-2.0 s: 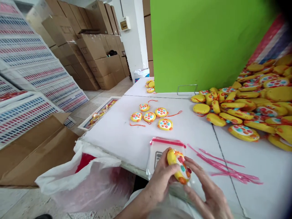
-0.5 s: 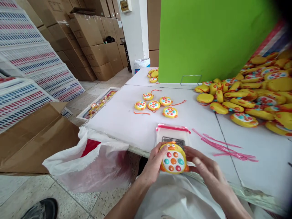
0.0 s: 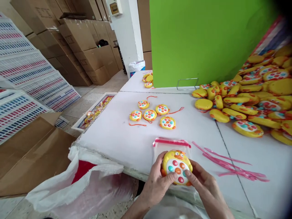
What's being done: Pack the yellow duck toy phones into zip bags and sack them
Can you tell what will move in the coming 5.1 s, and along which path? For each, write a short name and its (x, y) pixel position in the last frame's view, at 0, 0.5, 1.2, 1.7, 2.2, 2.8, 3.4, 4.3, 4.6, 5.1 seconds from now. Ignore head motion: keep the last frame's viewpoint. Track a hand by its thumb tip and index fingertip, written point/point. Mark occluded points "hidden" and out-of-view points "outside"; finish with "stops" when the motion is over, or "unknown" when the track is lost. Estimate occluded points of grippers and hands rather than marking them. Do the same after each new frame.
yellow duck toy phone: (177, 168) (150, 126) (150, 122) stops
yellow duck toy phone: (203, 105) (203, 105) (202, 101) (182, 120) (176, 130) (178, 130) (175, 135) (184, 133) (184, 135) (155, 114)
left hand: (181, 175)/(174, 154) (151, 124)/(145, 122) (150, 122)/(148, 123) (172, 121)/(174, 123) (173, 121)/(173, 119) (178, 124)/(175, 119) (173, 123)/(173, 124) (175, 122)/(183, 132) (175, 125)/(183, 132) (159, 112)/(149, 110)
right hand: (186, 168)/(181, 159) (205, 141)/(204, 138) (199, 99)/(199, 97) (190, 113)/(184, 113) (188, 123)/(183, 123) (181, 125)/(179, 125) (186, 126)/(179, 128) (185, 134)/(184, 128) (183, 135)/(182, 128) (206, 121)/(208, 116)

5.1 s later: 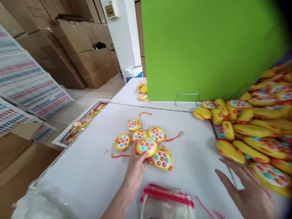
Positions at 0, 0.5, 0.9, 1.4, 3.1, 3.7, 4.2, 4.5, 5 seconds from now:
yellow duck toy phone: (146, 147) (147, 125) stops
yellow duck toy phone: (230, 151) (229, 150) (207, 180) (207, 189) (186, 191) (171, 170) (157, 134) (153, 142) (153, 142)
yellow duck toy phone: (250, 151) (250, 151) (250, 151) (250, 151) (250, 151) (250, 151) (240, 150) (217, 161) (209, 178)
left hand: (149, 151)/(138, 140) (153, 161)/(150, 156) (211, 184)/(207, 172) (208, 195)/(205, 182) (194, 203)/(185, 179) (175, 164)/(171, 158) (164, 156)/(166, 153) (190, 169)/(179, 152) (190, 172)/(188, 166)
right hand: (218, 173)/(219, 161) (234, 155)/(231, 143) (218, 191)/(212, 172) (209, 192)/(205, 182) (197, 199)/(191, 176) (207, 188)/(203, 174) (246, 157)/(237, 147) (222, 170)/(216, 156) (205, 188)/(202, 172)

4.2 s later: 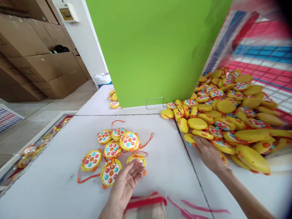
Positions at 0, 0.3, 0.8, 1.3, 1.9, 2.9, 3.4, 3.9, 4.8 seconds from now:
yellow duck toy phone: (130, 141) (126, 151) stops
yellow duck toy phone: (191, 140) (171, 157) (162, 176) (164, 181) (160, 191) (150, 201) (153, 203) (151, 198) (161, 201)
left hand: (135, 163)/(137, 160) (154, 170)/(147, 155) (154, 174)/(155, 167) (163, 184)/(162, 174) (157, 183)/(156, 174) (147, 184)/(149, 178) (152, 198)/(152, 180) (151, 195)/(151, 177) unknown
right hand: (196, 144)/(191, 137) (179, 162)/(175, 150) (168, 183)/(166, 168) (167, 186)/(165, 174) (169, 190)/(164, 172) (172, 197)/(169, 174) (168, 195)/(164, 178) (159, 202)/(163, 174) (164, 194)/(167, 182)

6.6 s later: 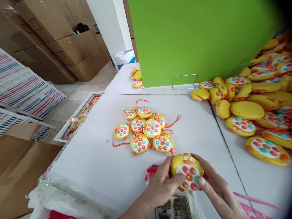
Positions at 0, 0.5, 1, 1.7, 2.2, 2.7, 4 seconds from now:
yellow duck toy phone: (187, 172) (190, 173) (188, 170) (200, 166) (208, 163) (199, 172) (168, 99)
yellow duck toy phone: (267, 150) (267, 150) (267, 150) (267, 150) (267, 150) (267, 150) (253, 150)
left hand: (190, 179)/(187, 163) (193, 180)/(186, 160) (192, 177)/(186, 158) (179, 165)/(182, 165) (202, 164)/(196, 155) (202, 172)/(197, 158) (189, 151)/(189, 149)

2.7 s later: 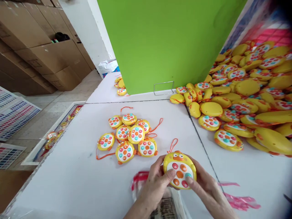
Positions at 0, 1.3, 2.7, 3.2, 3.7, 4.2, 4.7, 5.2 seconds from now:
yellow duck toy phone: (180, 170) (149, 105) stops
yellow duck toy phone: (228, 140) (213, 143) (173, 168) (174, 172) (140, 132) (122, 111) (124, 103) (124, 103)
yellow duck toy phone: (274, 141) (274, 141) (274, 141) (274, 141) (274, 141) (255, 151) (204, 157) (186, 171)
left hand: (178, 170)/(175, 157) (168, 152)/(169, 150) (171, 160)/(170, 155) (176, 174)/(172, 158) unknown
right hand: (185, 172)/(181, 156) (214, 148)/(208, 145) (183, 170)/(177, 156) (183, 172)/(176, 159) (196, 167)/(193, 157) (250, 158)/(253, 149) (209, 157)/(200, 151) (192, 161)/(181, 156)

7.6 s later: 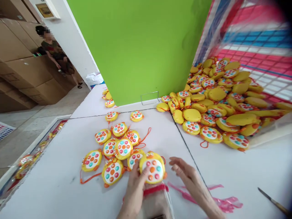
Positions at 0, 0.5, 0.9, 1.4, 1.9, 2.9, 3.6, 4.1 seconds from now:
yellow duck toy phone: (152, 168) (123, 149) stops
yellow duck toy phone: (178, 117) (177, 116) (178, 123) (162, 176) outside outside (146, 211) (148, 196)
left hand: (146, 164)/(143, 156) (128, 155)/(129, 150) (145, 168)/(147, 166) (159, 183)/(153, 165) outside/(162, 207) outside outside/(141, 190) (139, 192)/(143, 184)
right hand: (175, 163)/(171, 160) (174, 121)/(177, 115) (181, 122)/(182, 119) (168, 175)/(165, 159) outside/(170, 192) outside (154, 197)/(147, 185) (161, 188)/(153, 179)

